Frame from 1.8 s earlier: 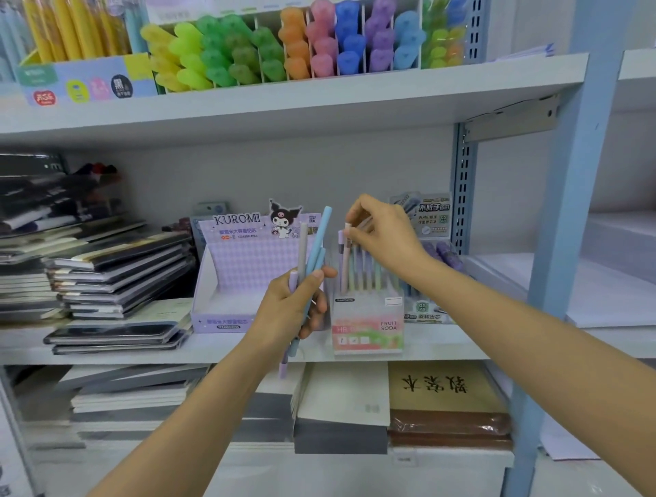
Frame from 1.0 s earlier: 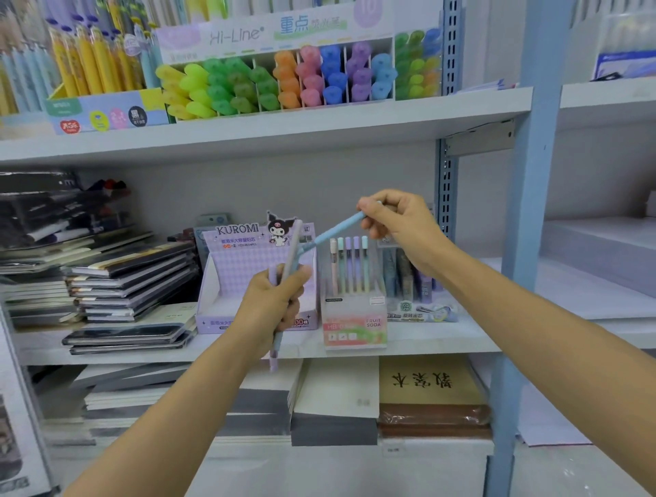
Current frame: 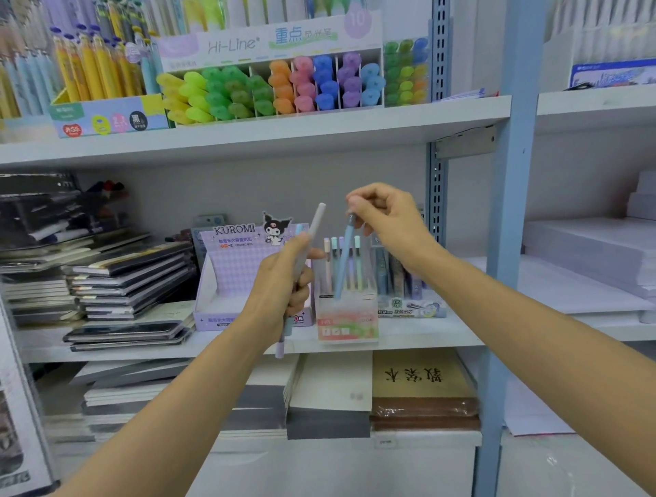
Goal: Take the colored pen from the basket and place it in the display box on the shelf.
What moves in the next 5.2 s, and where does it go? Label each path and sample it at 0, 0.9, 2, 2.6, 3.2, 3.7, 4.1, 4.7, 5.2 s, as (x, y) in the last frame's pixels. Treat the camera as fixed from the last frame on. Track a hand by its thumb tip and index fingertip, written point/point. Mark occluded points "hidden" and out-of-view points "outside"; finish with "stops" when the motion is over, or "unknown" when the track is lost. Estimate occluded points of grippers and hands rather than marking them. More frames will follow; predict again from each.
grey pen: (310, 238) (302, 258) (319, 264) (349, 239) (350, 261) (345, 267) stops
light blue pen: (289, 313) (263, 280) (267, 264) (299, 269) (302, 259) (310, 256) (322, 259) (309, 246) (329, 269)
lilac pen: (282, 328) (259, 312) (273, 309) (284, 311) (292, 278) (289, 271) (303, 270) (262, 259) (303, 248)
left hand: (307, 236)/(324, 258) (295, 270)/(293, 271) (298, 240)/(303, 244) (296, 253)/(318, 260) (299, 254)/(315, 268) (304, 263)/(314, 272) (312, 262)/(326, 272) (292, 236)/(293, 238) (331, 243)/(330, 250)
right hand: (353, 203)/(349, 203) (338, 234)/(339, 225) (334, 260)/(325, 259) (362, 190)/(355, 193) (359, 228)/(355, 232) (344, 236)/(347, 237) (353, 218)/(344, 219) (349, 264)/(346, 259) (332, 220)/(325, 220)

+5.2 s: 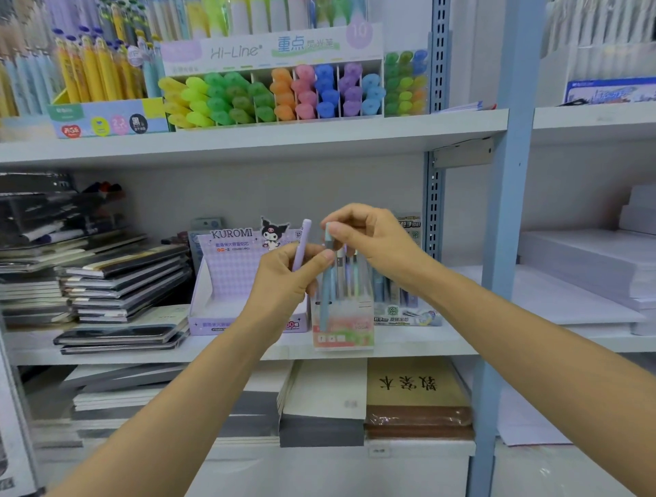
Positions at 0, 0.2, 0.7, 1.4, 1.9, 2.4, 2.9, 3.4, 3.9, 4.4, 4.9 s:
light blue pen: (326, 277) (353, 242) (353, 269) (347, 271) (347, 271) (347, 271) (347, 271) (347, 271) (347, 271) hidden hidden
lilac pen: (300, 254) (304, 256) (310, 254) (319, 263) (308, 252) (330, 282) (365, 257) (358, 271) (355, 274) hidden hidden
left hand: (329, 250)/(328, 257) (303, 254)/(326, 261) (303, 268)/(322, 268) (314, 276)/(317, 280) (292, 241)/(295, 241) (344, 252)/(349, 251) (343, 335)/(344, 292) (342, 334)/(342, 289) (338, 335)/(341, 292) outside outside
right hand: (330, 227)/(323, 227) (381, 198)/(376, 200) (363, 234)/(363, 239) (359, 226)/(352, 227) (348, 272)/(341, 262) (327, 241)/(321, 237) (380, 221)/(376, 226) (360, 239)/(360, 240) (365, 253)/(365, 237) outside outside

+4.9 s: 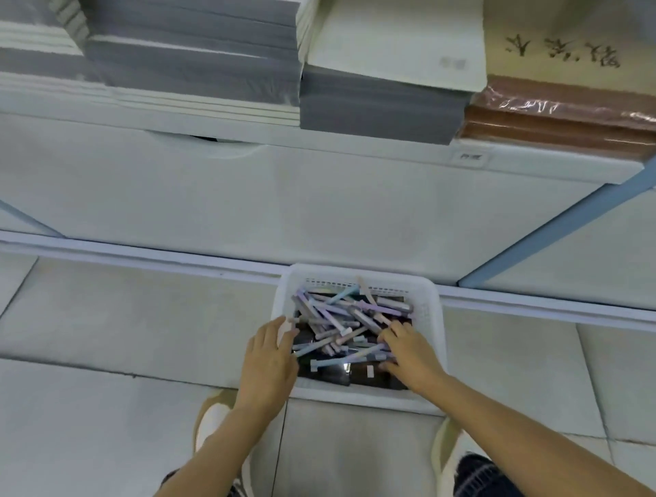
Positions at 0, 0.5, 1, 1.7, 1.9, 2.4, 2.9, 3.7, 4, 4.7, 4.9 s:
grey pen: hidden hidden hidden hidden hidden hidden (375, 326) (360, 245) (370, 167) hidden hidden
light blue pen: hidden hidden hidden hidden hidden hidden hidden (315, 195) (272, 77) hidden hidden
purple and yellow gradient pen: hidden hidden (373, 309) (357, 308) (366, 309) (374, 306) (372, 306) hidden hidden hidden hidden
grey pen: hidden hidden hidden hidden hidden hidden hidden (288, 186) (221, 72) hidden hidden
left hand: (286, 367)/(292, 341) (363, 350)/(367, 335) (354, 322)/(354, 318) (336, 322)/(335, 335) (344, 322)/(344, 335) (373, 332)/(360, 324) (379, 341)/(362, 341) (329, 219)/(313, 239) (325, 109)/(320, 125) unknown
right hand: (376, 361)/(374, 336) (377, 349)/(381, 346) (388, 354)/(382, 335) (391, 352)/(392, 350) (381, 361)/(376, 339) (394, 337)/(390, 343) (374, 297)/(372, 298) (406, 252)/(397, 245) (397, 224)/(367, 234) unknown

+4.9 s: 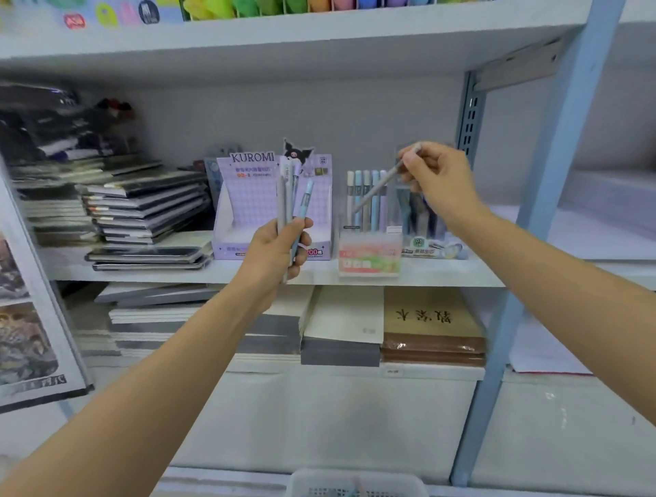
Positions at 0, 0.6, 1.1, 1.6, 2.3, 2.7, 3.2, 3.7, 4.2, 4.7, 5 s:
grey pen: (384, 180) (362, 193) (357, 204) hidden hidden hidden hidden hidden hidden hidden hidden
light blue pen: (301, 217) (320, 207) (318, 210) (335, 202) (375, 192) (366, 195) (364, 198) (366, 202) hidden hidden hidden
purple and yellow gradient pen: (294, 200) (315, 188) (314, 188) (334, 178) (330, 180) (331, 183) (334, 187) (337, 188) (361, 182) (376, 197) (373, 204)
grey pen: hidden hidden hidden hidden (318, 169) hidden hidden hidden (332, 173) (337, 177) (332, 183)
blue and lilac gradient pen: (287, 197) (310, 188) (309, 191) (325, 177) (310, 172) (314, 176) (318, 179) (318, 181) (325, 175) (329, 172) (328, 178)
grey pen: (282, 217) (301, 207) (300, 212) (315, 208) (296, 189) (302, 194) (304, 198) (304, 197) (307, 191) (308, 189) (307, 196)
left hand: (299, 219)/(310, 225) (318, 206)/(328, 211) (317, 208)/(329, 214) (336, 198)/(345, 206) (321, 190)/(330, 197) (320, 195)/(332, 202) (322, 199)/(335, 207) (323, 200)/(336, 208) (328, 193)/(342, 203) (328, 191)/(345, 207) (326, 197)/(342, 211)
right hand: (409, 157)/(399, 161) (363, 173)/(360, 180) (353, 176)/(352, 173) (345, 172)/(340, 180) (394, 155)/(389, 153) (376, 164)/(371, 161) (370, 172)/(365, 162) (369, 165)/(363, 164) (398, 133)/(387, 135) (386, 156)/(384, 165) (372, 164)/(371, 173)

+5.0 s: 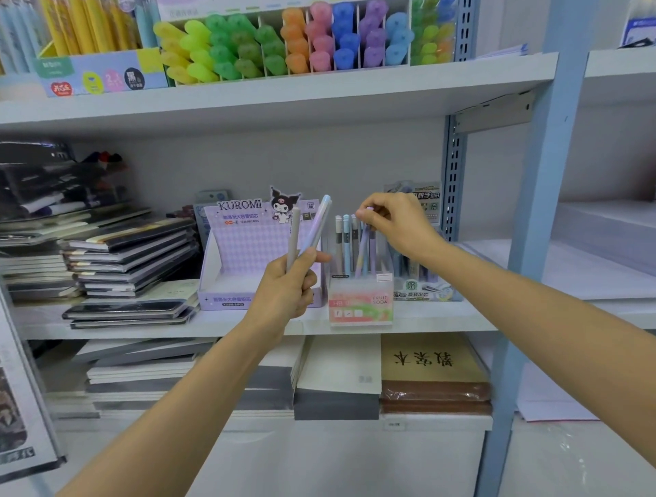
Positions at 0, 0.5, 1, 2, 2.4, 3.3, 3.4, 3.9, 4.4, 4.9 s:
grey pen: (318, 232) (328, 236) (340, 246) (353, 257) (372, 217) (370, 249) (369, 249) hidden hidden hidden
blue and lilac gradient pen: (314, 227) (320, 232) (335, 234) (324, 204) (337, 217) (342, 235) (342, 235) (340, 218) (358, 250) (378, 204)
grey pen: (293, 246) (299, 248) (315, 244) (292, 220) (296, 225) (295, 242) (295, 241) (274, 230) (304, 221) (320, 223)
left hand: (312, 246)/(329, 260) (318, 250)/(332, 261) (332, 247)/(347, 259) (341, 234)/(336, 242) (317, 232)/(334, 239) (326, 247)/(333, 252) (327, 247)/(333, 253) (326, 238)/(317, 233) (345, 227)/(344, 232) (323, 217)/(343, 236)
right hand: (358, 210)/(359, 217) (352, 215)/(365, 215) (354, 207)/(350, 210) (350, 202)/(341, 194) (392, 178)/(391, 178) (370, 221)/(373, 222) (373, 221)/(374, 226) (383, 214)/(377, 206) (365, 207)/(351, 196) (412, 163)/(410, 163)

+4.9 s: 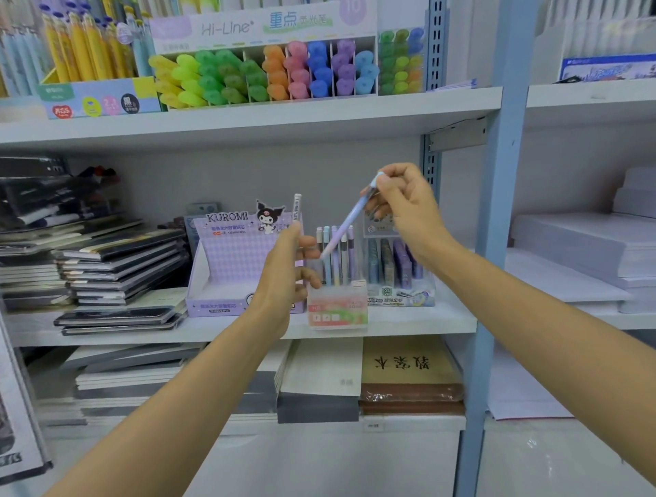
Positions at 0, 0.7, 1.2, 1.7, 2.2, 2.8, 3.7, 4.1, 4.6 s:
blue and lilac gradient pen: (351, 216) (356, 252) (353, 256) hidden hidden hidden hidden hidden hidden
grey pen: (297, 234) (313, 253) (319, 252) (310, 248) (311, 268) (331, 256) hidden hidden hidden
left hand: (300, 228)/(319, 245) (307, 268)/(319, 265) (312, 268)/(320, 264) (299, 259)/(299, 251) (308, 250)/(311, 246) (302, 305)/(317, 271) (294, 325)/(303, 292) outside outside
right hand: (380, 180)/(379, 180) (359, 222)/(359, 222) (357, 226)/(355, 223) (353, 250)/(346, 241) (323, 231)/(312, 215) (342, 228)/(340, 232) (325, 258)/(316, 252) (309, 491)/(298, 496) outside

